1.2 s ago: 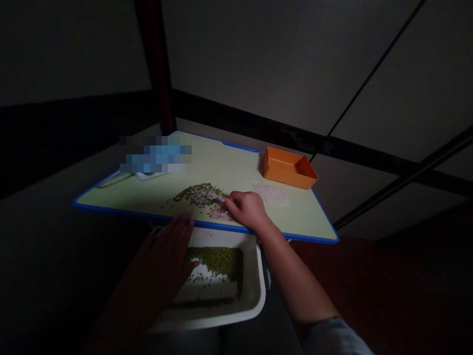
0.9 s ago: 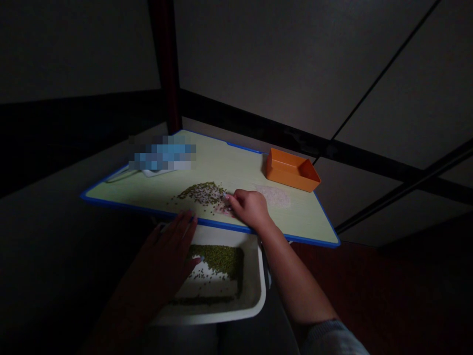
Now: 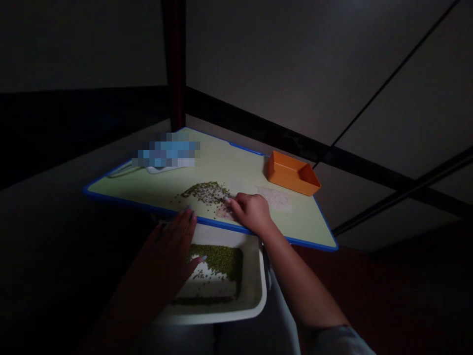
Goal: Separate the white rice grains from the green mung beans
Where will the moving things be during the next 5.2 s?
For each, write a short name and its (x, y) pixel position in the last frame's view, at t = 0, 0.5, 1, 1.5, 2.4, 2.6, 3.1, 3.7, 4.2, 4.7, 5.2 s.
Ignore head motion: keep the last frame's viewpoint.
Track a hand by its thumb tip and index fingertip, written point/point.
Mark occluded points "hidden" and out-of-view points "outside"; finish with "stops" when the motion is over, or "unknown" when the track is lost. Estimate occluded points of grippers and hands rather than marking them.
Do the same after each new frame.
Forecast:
small translucent pink plastic scraper: (225, 209) (228, 210) (228, 205) (219, 209) (212, 209) (212, 208) (221, 212) (218, 212) (214, 209) (260, 207) (249, 206)
left hand: (201, 254)/(198, 219) (197, 255)/(197, 221) (194, 253)/(193, 219) (190, 252)/(191, 217) (189, 252)/(190, 217) (190, 253)/(191, 218) (189, 252)/(190, 218) (190, 253)/(191, 218) (190, 253)/(191, 218) (192, 252)/(190, 215) (204, 250)/(202, 215)
right hand: (228, 201)/(236, 208) (231, 202)/(238, 213) (233, 198)/(240, 210) (225, 200)/(232, 211) (215, 199)/(224, 206) (215, 199)/(224, 206) (225, 201)/(232, 211) (222, 202)/(230, 212) (218, 200)/(226, 210) (268, 200)/(271, 211) (254, 196)/(257, 207)

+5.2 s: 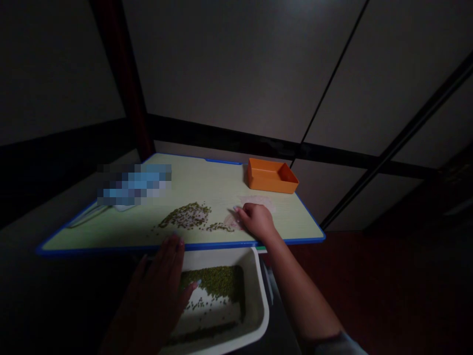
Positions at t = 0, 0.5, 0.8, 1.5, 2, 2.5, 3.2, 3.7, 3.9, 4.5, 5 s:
small translucent pink plastic scraper: (234, 219) (242, 222) (240, 219) (236, 226) (237, 223) (234, 220) (234, 222) (234, 218) (228, 226) (243, 222) (242, 219)
left hand: (193, 279)/(183, 243) (198, 275)/(188, 240) (205, 273)/(196, 239) (204, 277)/(197, 242) (204, 280)/(199, 243) (202, 282)/(197, 244) stops
right hand: (237, 208)/(242, 218) (243, 211)/(250, 222) (244, 208)/(249, 219) (238, 216)/(245, 225) (238, 214)/(246, 224) (234, 212)/(242, 220) (233, 213)/(241, 221) (237, 210)/(244, 217) (231, 216)/(238, 224) (247, 213)/(253, 220) (247, 213)/(251, 220)

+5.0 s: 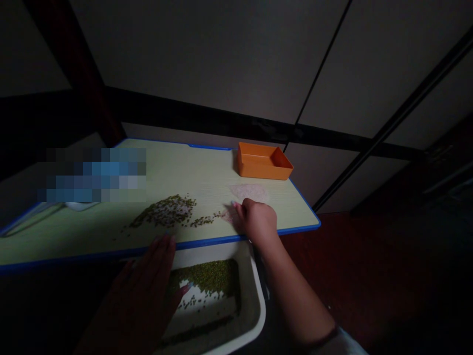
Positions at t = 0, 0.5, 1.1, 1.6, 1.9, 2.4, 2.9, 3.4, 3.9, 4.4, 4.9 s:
small translucent pink plastic scraper: (231, 212) (243, 203) (234, 208) (237, 204) (225, 202) (220, 214) (238, 214) (233, 220) (230, 225) (231, 215) (231, 221)
right hand: (236, 204)/(242, 212) (248, 194)/(254, 201) (238, 200)/(246, 206) (243, 195)/(249, 202) (228, 194)/(237, 198) (221, 204)/(230, 208) (242, 205)/(249, 214) (233, 211)/(241, 220) (230, 215)/(242, 225) (235, 205)/(241, 215) (232, 211)/(240, 221)

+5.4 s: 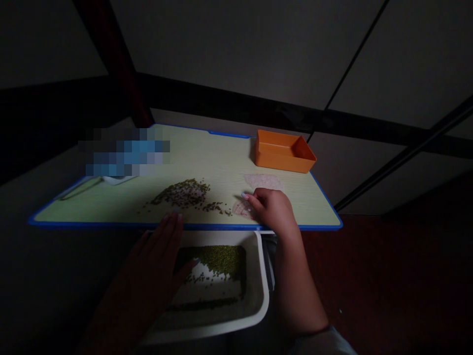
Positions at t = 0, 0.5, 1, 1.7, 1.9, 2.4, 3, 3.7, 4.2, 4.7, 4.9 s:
small translucent pink plastic scraper: (242, 206) (250, 201) (241, 204) (246, 202) (242, 203) (242, 207) (241, 208) (241, 210) (237, 210) (237, 207) (237, 206)
right hand: (246, 196)/(254, 208) (256, 191)/(261, 203) (246, 194)/(253, 206) (250, 193)/(256, 204) (247, 194)/(253, 205) (246, 197)/(253, 208) (244, 197)/(252, 208) (245, 200)/(252, 211) (240, 200)/(248, 210) stops

